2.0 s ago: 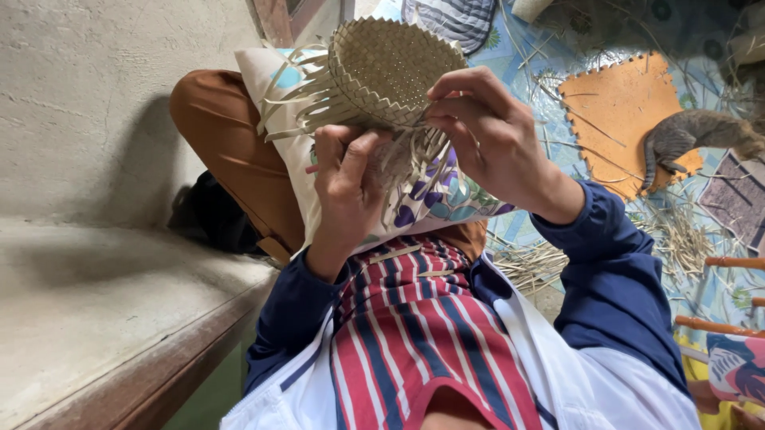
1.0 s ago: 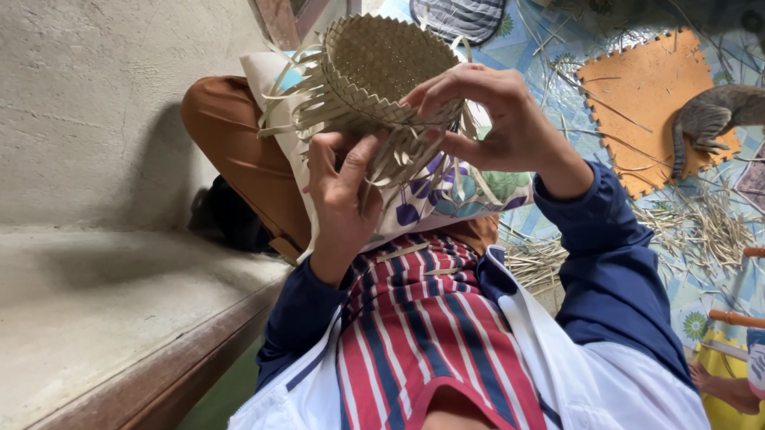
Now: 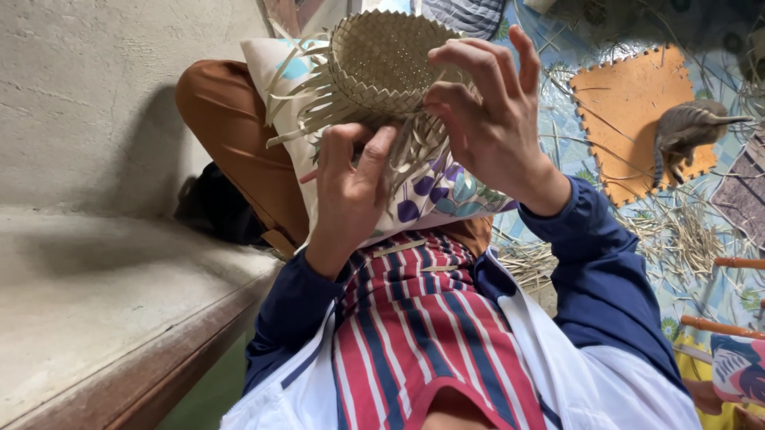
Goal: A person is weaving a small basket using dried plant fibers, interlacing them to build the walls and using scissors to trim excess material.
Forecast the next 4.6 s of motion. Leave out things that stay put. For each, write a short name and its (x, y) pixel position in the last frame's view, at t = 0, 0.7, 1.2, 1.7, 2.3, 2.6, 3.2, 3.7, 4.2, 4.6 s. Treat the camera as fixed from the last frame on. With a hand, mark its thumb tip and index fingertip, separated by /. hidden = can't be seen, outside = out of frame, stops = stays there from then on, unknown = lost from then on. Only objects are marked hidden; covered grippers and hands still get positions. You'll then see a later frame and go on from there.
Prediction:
small woven fiber basket: (390, 76) (396, 71) (395, 73) (400, 73) (396, 76) (404, 75) (411, 85) (423, 88) (427, 75) (428, 74)
thin metal weaving tool with red handle: (311, 177) (406, 88) (408, 83) (407, 90) (405, 86) (404, 80) hidden hidden hidden hidden
left hand: (369, 156)/(385, 125) (407, 89)/(384, 100) (405, 78)/(382, 93) (411, 95)/(395, 101) (412, 88)/(396, 96) (412, 84)/(378, 112) (422, 68)/(390, 102) (442, 108)/(417, 113) (449, 77)/(403, 107) (444, 83)/(403, 114)
right hand: (424, 94)/(431, 99) (416, 91)/(414, 84) (431, 95)/(421, 90) (431, 94)/(430, 91) (432, 105)/(418, 96) (457, 105)/(452, 78) (457, 86)/(453, 93) (456, 66)/(453, 71) (445, 161)/(450, 139) (449, 121)/(457, 98)

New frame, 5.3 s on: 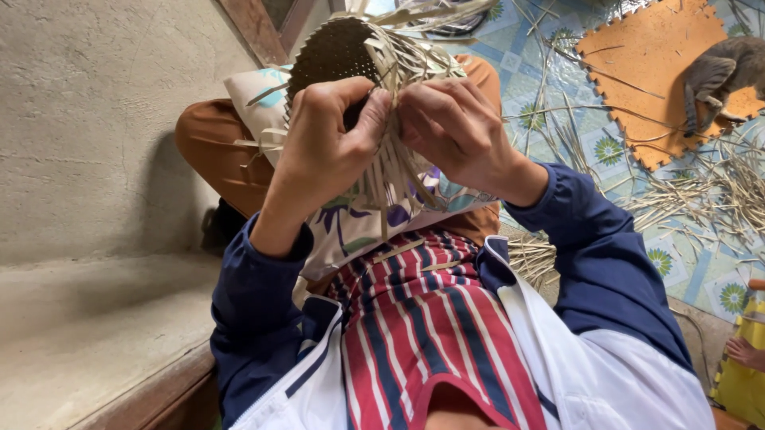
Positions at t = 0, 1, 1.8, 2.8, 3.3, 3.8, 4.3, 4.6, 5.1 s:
small woven fiber basket: (368, 86) (364, 87) (365, 95) (362, 92) (361, 96) (366, 98) (381, 100) (368, 109) (363, 109)
left hand: (390, 96)/(363, 135) (381, 88)/(355, 129) (393, 112)/(381, 131) (363, 91)/(346, 124) (366, 96)/(355, 123) (379, 115)/(353, 134) (376, 122)/(355, 98) (335, 147)/(350, 143) (323, 152)/(341, 145)
right hand: (395, 118)/(401, 100) (404, 141)/(409, 122) (399, 116)/(407, 108) (391, 177)/(392, 171) (387, 188)/(391, 182) (377, 201)/(388, 183) (385, 186)/(385, 192) (389, 204)/(387, 197) (389, 200)/(387, 200)

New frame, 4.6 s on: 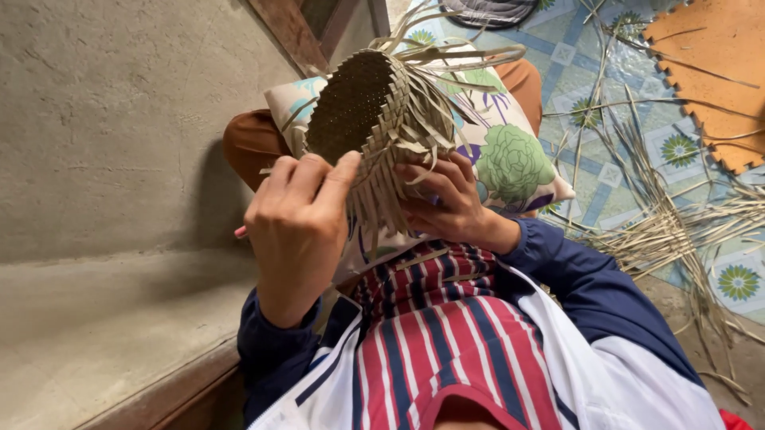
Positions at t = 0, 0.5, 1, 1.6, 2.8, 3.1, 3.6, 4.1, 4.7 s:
small woven fiber basket: (380, 122) (375, 122) (373, 120) (378, 116) (368, 107) (362, 93) (386, 114) (375, 105) (372, 109)
thin metal weaving tool with red handle: (243, 231) (252, 237) (274, 217) (236, 224) (343, 156) (370, 138) (356, 109) (359, 117) (333, 121)
left hand: (343, 162)/(358, 158) (331, 167)/(349, 160) (364, 150)/(369, 155) (349, 175)/(338, 160) (380, 132)/(349, 140) (376, 136)/(367, 142) (359, 120)/(334, 115) (389, 125)/(372, 111) (337, 132)/(343, 115)
right hand: (403, 214)/(404, 207) (404, 211)/(403, 210) (404, 209)/(403, 211) (402, 204)/(401, 202) (389, 214)/(387, 209) (511, 190)/(517, 168) (445, 80)/(432, 86) (379, 109)/(370, 99) (437, 110)/(432, 99)

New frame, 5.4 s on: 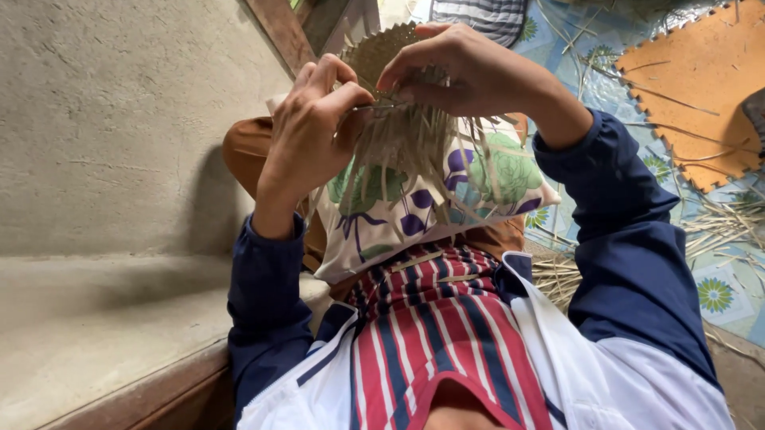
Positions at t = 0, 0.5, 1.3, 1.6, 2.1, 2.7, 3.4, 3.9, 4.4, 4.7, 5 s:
small woven fiber basket: (394, 98) (393, 90) (393, 104) (396, 114) (416, 109) (409, 115) (406, 104) (407, 116) (410, 107) (411, 105) (413, 101)
thin metal weaving tool with red handle: (356, 109) (349, 134) (410, 206) (437, 209) hidden hidden (398, 196) (434, 206) (439, 201) (438, 202) (415, 221)
left hand: (367, 107)/(361, 108) (388, 126)/(358, 133) (421, 175)/(414, 185) (449, 183)/(444, 188) unknown
right hand: (397, 92)/(381, 88) (399, 97)/(387, 84) (407, 127)/(396, 122) (416, 148)/(420, 125) (429, 125)/(438, 111) (425, 118)/(435, 105) (433, 105)/(433, 110) (436, 104)/(433, 111) (446, 96)/(439, 96) (449, 94)/(442, 92) (452, 91)/(447, 96)

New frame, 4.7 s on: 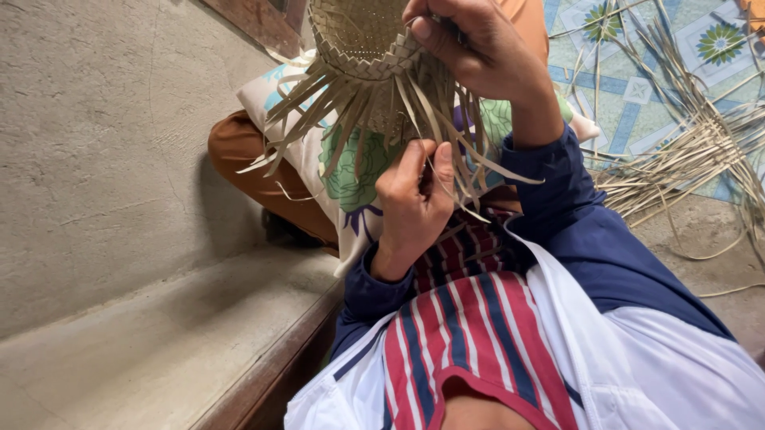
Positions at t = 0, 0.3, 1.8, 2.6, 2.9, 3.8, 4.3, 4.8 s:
small woven fiber basket: (371, 54) (373, 45) (369, 44) (360, 58) (347, 71) (383, 57) (383, 59) (356, 65)
thin metal weaving tool with red handle: (430, 171) (404, 204) (352, 194) (355, 215) (340, 209) (315, 202) (314, 204) (383, 206)
left hand: (446, 151)/(439, 161) (426, 172)/(426, 179) (358, 152)/(361, 151) (381, 170)/(381, 171) (371, 167)/(370, 163) (340, 162)/(348, 166) (338, 164)/(349, 171) (382, 157)/(390, 142)
right hand: (417, 23)/(409, 23) (421, 19)/(416, 26) (416, 18)/(406, 24) (397, 52)/(399, 55) (381, 39)/(353, 58) (432, 66)/(430, 95) (440, 93)/(422, 110) (395, 102)/(372, 107)

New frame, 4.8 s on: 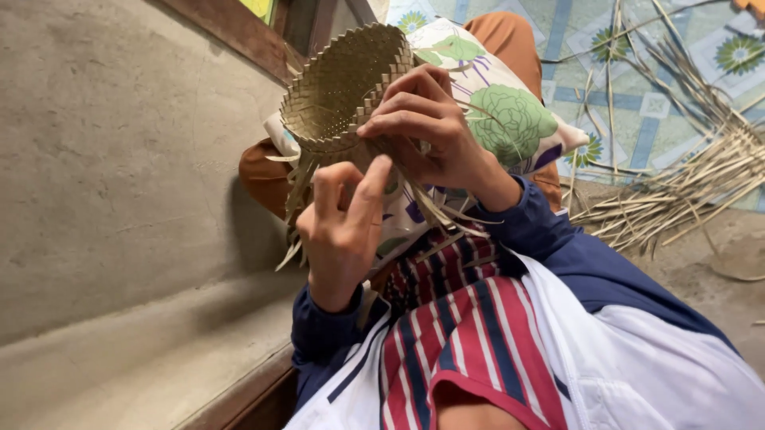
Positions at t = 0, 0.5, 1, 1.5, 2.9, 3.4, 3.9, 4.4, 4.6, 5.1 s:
small woven fiber basket: (349, 102) (337, 106) (333, 107) (328, 106) (329, 101) (330, 103) (332, 103) (327, 111) stops
thin metal weaving tool with red handle: (378, 219) (362, 205) (359, 190) (315, 191) (341, 157) (355, 164) (351, 174) (336, 170) (328, 171) (359, 198)
left hand: (377, 177)/(380, 163) (344, 167)/(348, 156) (357, 159)/(347, 158) (354, 162)/(362, 177) (340, 138)/(336, 157) (352, 146)/(344, 163) (354, 149)/(346, 165) (335, 145)/(333, 159) (330, 142)/(329, 155) (361, 152)/(350, 137)
right hand: (383, 129)/(364, 134) (382, 140)/(361, 147) (371, 151)/(363, 139) (355, 150)/(347, 147) (345, 125)/(340, 125) (370, 133)/(347, 126) (368, 121)/(352, 120) (345, 141)/(345, 124) (343, 127)/(353, 120) (341, 126)/(351, 115)

